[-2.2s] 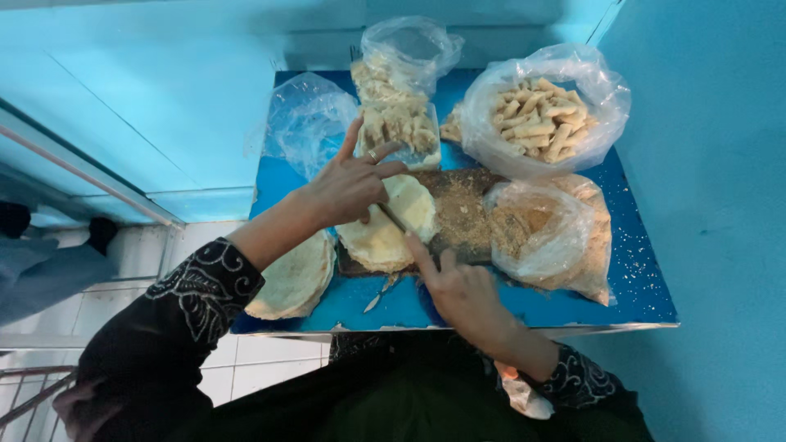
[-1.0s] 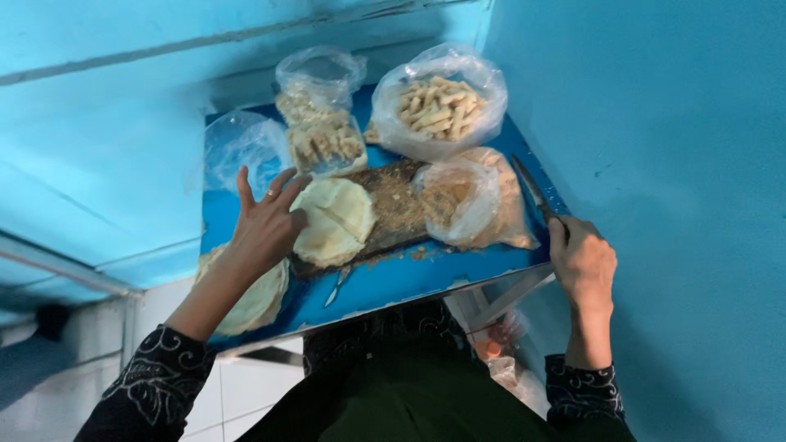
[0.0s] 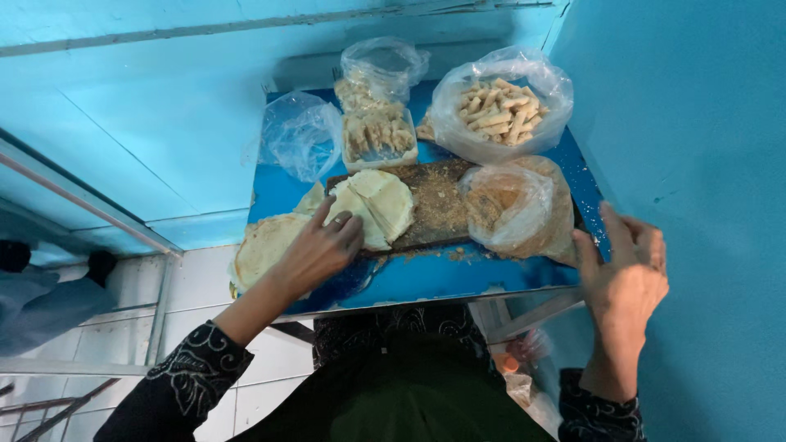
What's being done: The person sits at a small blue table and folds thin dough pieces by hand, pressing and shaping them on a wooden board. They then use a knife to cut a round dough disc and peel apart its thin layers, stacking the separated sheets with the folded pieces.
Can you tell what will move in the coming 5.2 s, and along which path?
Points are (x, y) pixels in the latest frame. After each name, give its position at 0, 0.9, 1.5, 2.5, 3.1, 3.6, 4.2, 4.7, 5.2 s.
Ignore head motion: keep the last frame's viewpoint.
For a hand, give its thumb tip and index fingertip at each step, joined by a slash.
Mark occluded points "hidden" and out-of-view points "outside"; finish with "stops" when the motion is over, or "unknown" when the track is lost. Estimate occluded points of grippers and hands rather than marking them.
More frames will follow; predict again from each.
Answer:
dark-handled knife: (580, 226) (481, 226) (398, 230) (395, 233) (393, 235) (386, 226) (419, 259) (615, 231) (579, 241)
left hand: (344, 245)/(352, 234) (360, 238)/(357, 223) (364, 242)/(362, 222) (365, 237)/(377, 208) (362, 234)/(373, 209) (358, 230)/(369, 208) (356, 223)/(371, 198) (347, 217)/(352, 195) (344, 248)/(341, 230)
right hand: (576, 238)/(604, 215) (485, 269)/(485, 228) (424, 272)/(425, 238) (423, 281)/(413, 243) (428, 284)/(408, 243) (424, 275)/(405, 237) (450, 304)/(440, 264) (622, 261)/(641, 253) (589, 234)/(604, 215)

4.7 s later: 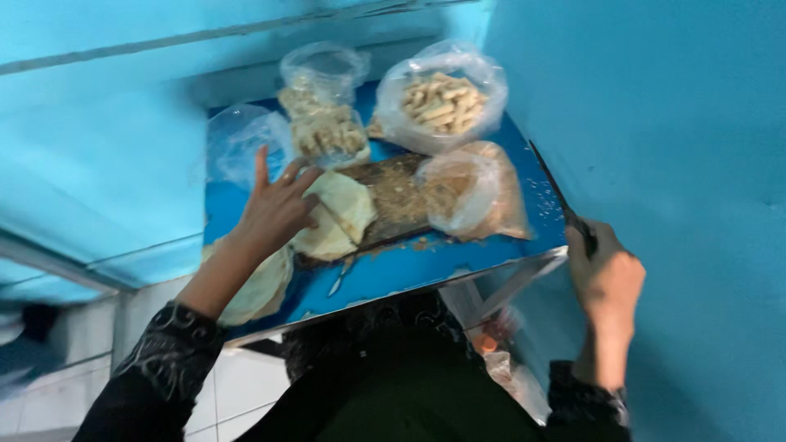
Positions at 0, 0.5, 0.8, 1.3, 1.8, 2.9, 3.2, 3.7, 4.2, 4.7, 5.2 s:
dark-handled knife: (561, 203) (532, 216) (541, 224) (541, 216) stops
layered half disc of dough: (322, 232) (322, 232) (322, 232) (317, 223) (311, 212) (248, 181) (229, 175) (203, 173) (209, 217) (213, 233) (204, 232)
thin half-round dough sheet: (348, 203) (348, 203) (348, 203) (348, 203) (336, 189) (339, 200) (337, 201) (379, 201) (327, 216) stops
left hand: (309, 226)/(311, 204) (311, 257)/(305, 240) (325, 272)/(318, 252) (337, 265)/(335, 242) (319, 245)/(319, 226) (230, 168)/(229, 166) (213, 156)/(212, 149) (190, 165)/(192, 155) (208, 209)/(210, 201) (220, 230)/(220, 214) (206, 228)/(208, 212)
right hand: (572, 230)/(587, 220) (541, 210)/(551, 190) (548, 209)/(558, 185) (396, 238)/(383, 206) (369, 205)/(367, 199) (375, 219)/(369, 213) (383, 212)/(377, 205) (403, 175)/(399, 171) (391, 218)/(368, 218) (379, 231)/(368, 210) (371, 215)/(368, 207)

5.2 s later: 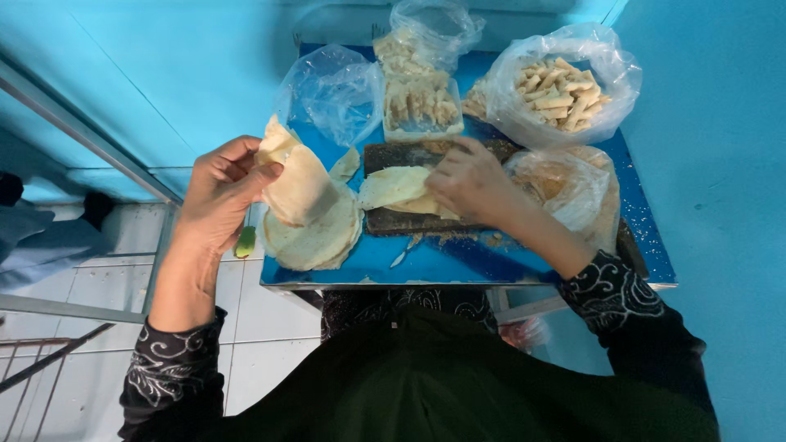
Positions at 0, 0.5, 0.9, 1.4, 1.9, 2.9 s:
layered half disc of dough: (292, 174) (296, 182) (292, 184) (283, 190) (283, 193) (285, 201)
thin half-round dough sheet: (399, 187) (408, 190) (406, 185) (393, 146) (411, 160) (401, 170)
left hand: (279, 167)/(282, 150) (284, 175)/(288, 160) (276, 178)/(280, 162) (266, 184)/(269, 169) (266, 186)/(269, 169) (272, 195)/(277, 181)
right hand: (432, 192)/(432, 184) (453, 210)/(445, 199) (451, 181)/(454, 175) (425, 121)/(426, 117) (450, 168)/(448, 161) (451, 181)/(441, 178)

